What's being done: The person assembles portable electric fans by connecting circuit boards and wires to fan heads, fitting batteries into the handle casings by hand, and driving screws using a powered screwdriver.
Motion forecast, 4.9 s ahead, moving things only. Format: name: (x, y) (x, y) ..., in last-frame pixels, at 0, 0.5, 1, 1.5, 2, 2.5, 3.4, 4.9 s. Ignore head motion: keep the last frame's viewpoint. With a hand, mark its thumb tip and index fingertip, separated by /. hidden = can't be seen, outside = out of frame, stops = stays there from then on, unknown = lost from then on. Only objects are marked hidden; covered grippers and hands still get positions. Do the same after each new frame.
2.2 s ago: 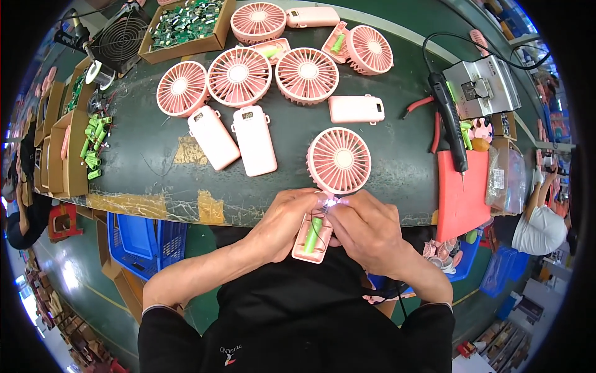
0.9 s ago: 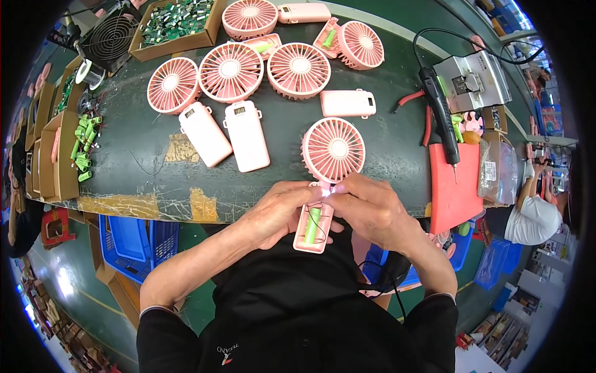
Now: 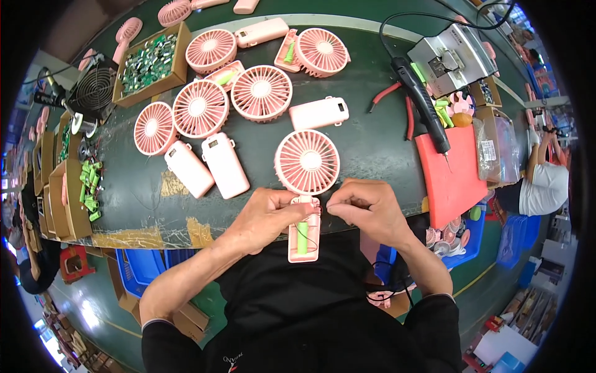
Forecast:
pink handheld fan with green battery: (306, 186) (299, 190) (300, 193) (299, 195) (281, 189) (266, 189) (253, 187) (215, 203)
left hand: (311, 206)/(315, 212) (307, 212)/(311, 212) (308, 213)/(308, 217) (309, 216)/(310, 214) (298, 212)/(304, 206) (288, 210)/(295, 201) (282, 206)/(283, 190) (264, 187)/(257, 163)
right hand: (333, 212)/(334, 209) (320, 214)/(323, 210) (321, 217)/(325, 215) (318, 216)/(322, 214) (316, 206)/(318, 199) (307, 202)/(308, 195) (299, 210)/(298, 196) (285, 217)/(287, 178)

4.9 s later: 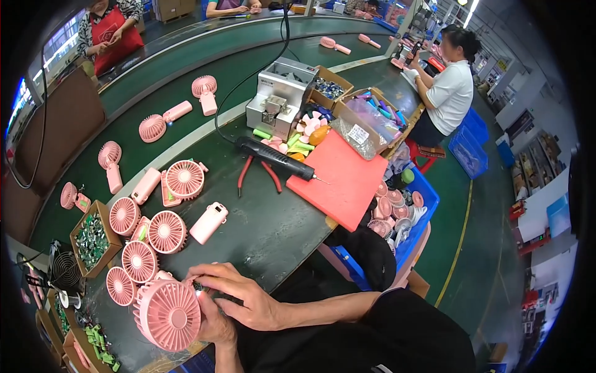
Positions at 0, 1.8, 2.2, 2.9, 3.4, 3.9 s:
pink handheld fan with green battery: (175, 314) (168, 315) (167, 316) (160, 324) (164, 325) (175, 335)
left hand: (200, 291)/(187, 279) (180, 317)/(186, 309) (179, 316)/(185, 308) (170, 324)/(176, 316) (170, 326)/(179, 321) (182, 335)/(190, 325)
right hand: (219, 302)/(200, 279) (191, 317)/(174, 304) (190, 320)/(173, 308) (200, 313)/(191, 311) (219, 238)/(197, 226) (225, 228)/(197, 220)

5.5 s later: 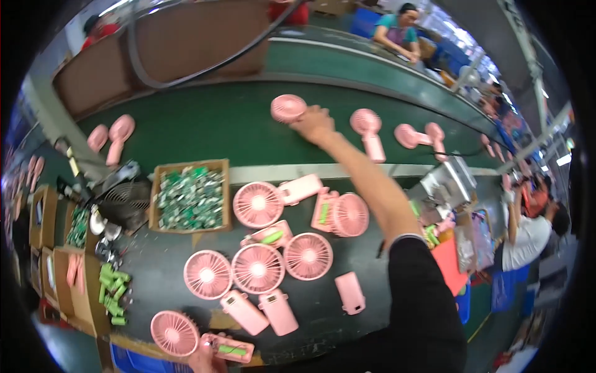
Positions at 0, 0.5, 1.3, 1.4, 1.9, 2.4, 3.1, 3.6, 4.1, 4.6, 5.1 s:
pink handheld fan with green battery: (194, 340) (199, 338) (215, 344) (217, 348) (221, 348) (221, 348) (227, 344) stops
pink handle cover: (350, 293) (350, 293) (350, 293) (350, 293) (350, 293) (350, 293) (355, 296) (323, 327) (293, 338) (270, 347) (256, 348)
pink fan with open handle: (296, 113) (325, 132) (316, 262) stops
left hand: (202, 343)/(208, 341) (207, 343)/(213, 336) (223, 347)/(232, 338) (226, 348)/(236, 338) (234, 351)/(241, 335) (231, 353)/(236, 343) (236, 348)/(244, 340) (236, 347)/(242, 340) (235, 345)/(242, 337) (224, 348)/(239, 339) (223, 347)/(237, 333)
right hand: (294, 126)/(309, 113) (322, 128)/(323, 138) (289, 308)/(276, 293) (265, 340)/(255, 321) (250, 350)/(238, 335) (305, 331)/(297, 314) (368, 291)/(353, 287) (335, 336)/(320, 318) (303, 347)/(291, 329) (282, 352)/(268, 338) (267, 354)/(254, 341)

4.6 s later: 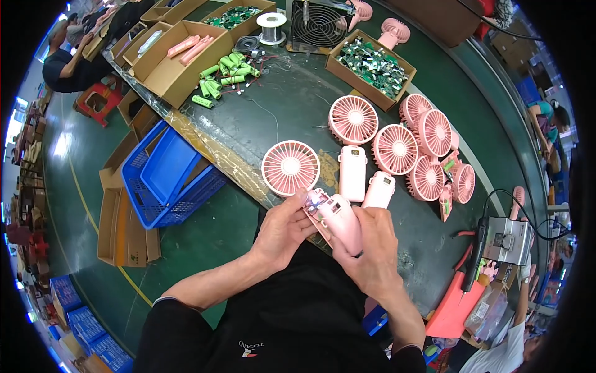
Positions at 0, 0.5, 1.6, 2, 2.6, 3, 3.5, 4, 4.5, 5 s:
pink handheld fan with green battery: (303, 186) (305, 184) (301, 188) (301, 182) (305, 185) (314, 176) (372, 201) (401, 227) (384, 233) (438, 258)
pink handle cover: (342, 224) (324, 213) (323, 212) (322, 207) (325, 215) (334, 216) (372, 250) (395, 276) (393, 280) (433, 283)
left hand: (301, 190)/(318, 196) (301, 188)/(320, 191) (306, 194)/(315, 195) (305, 191)/(313, 191) (312, 194)/(319, 195) (321, 191)/(331, 190) (373, 231)/(375, 217) (388, 252)/(386, 247) (379, 259)/(387, 248) (414, 278)/(413, 269)
right hand: (341, 240)/(356, 210) (331, 228)/(341, 203) (319, 226)/(335, 208) (313, 225)/(334, 206) (324, 226)/(338, 211) (328, 230)/(346, 206) (352, 262)/(352, 252) (361, 281)/(354, 273) (353, 288)/(355, 261) (396, 285)/(401, 272)

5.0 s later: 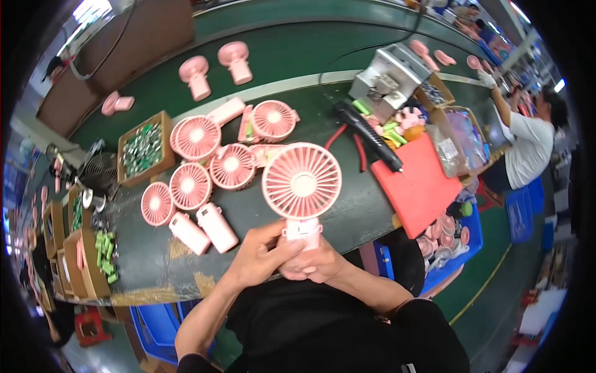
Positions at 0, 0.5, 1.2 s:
pink handheld fan with green battery: (303, 203) (296, 200) (293, 188)
pink handle cover: (303, 238) (296, 232) (300, 222)
left hand: (297, 244)/(298, 234) (301, 232)/(302, 222) (300, 228)/(289, 206)
right hand: (289, 266)/(280, 254) (288, 256)/(278, 247) (282, 229)/(285, 211)

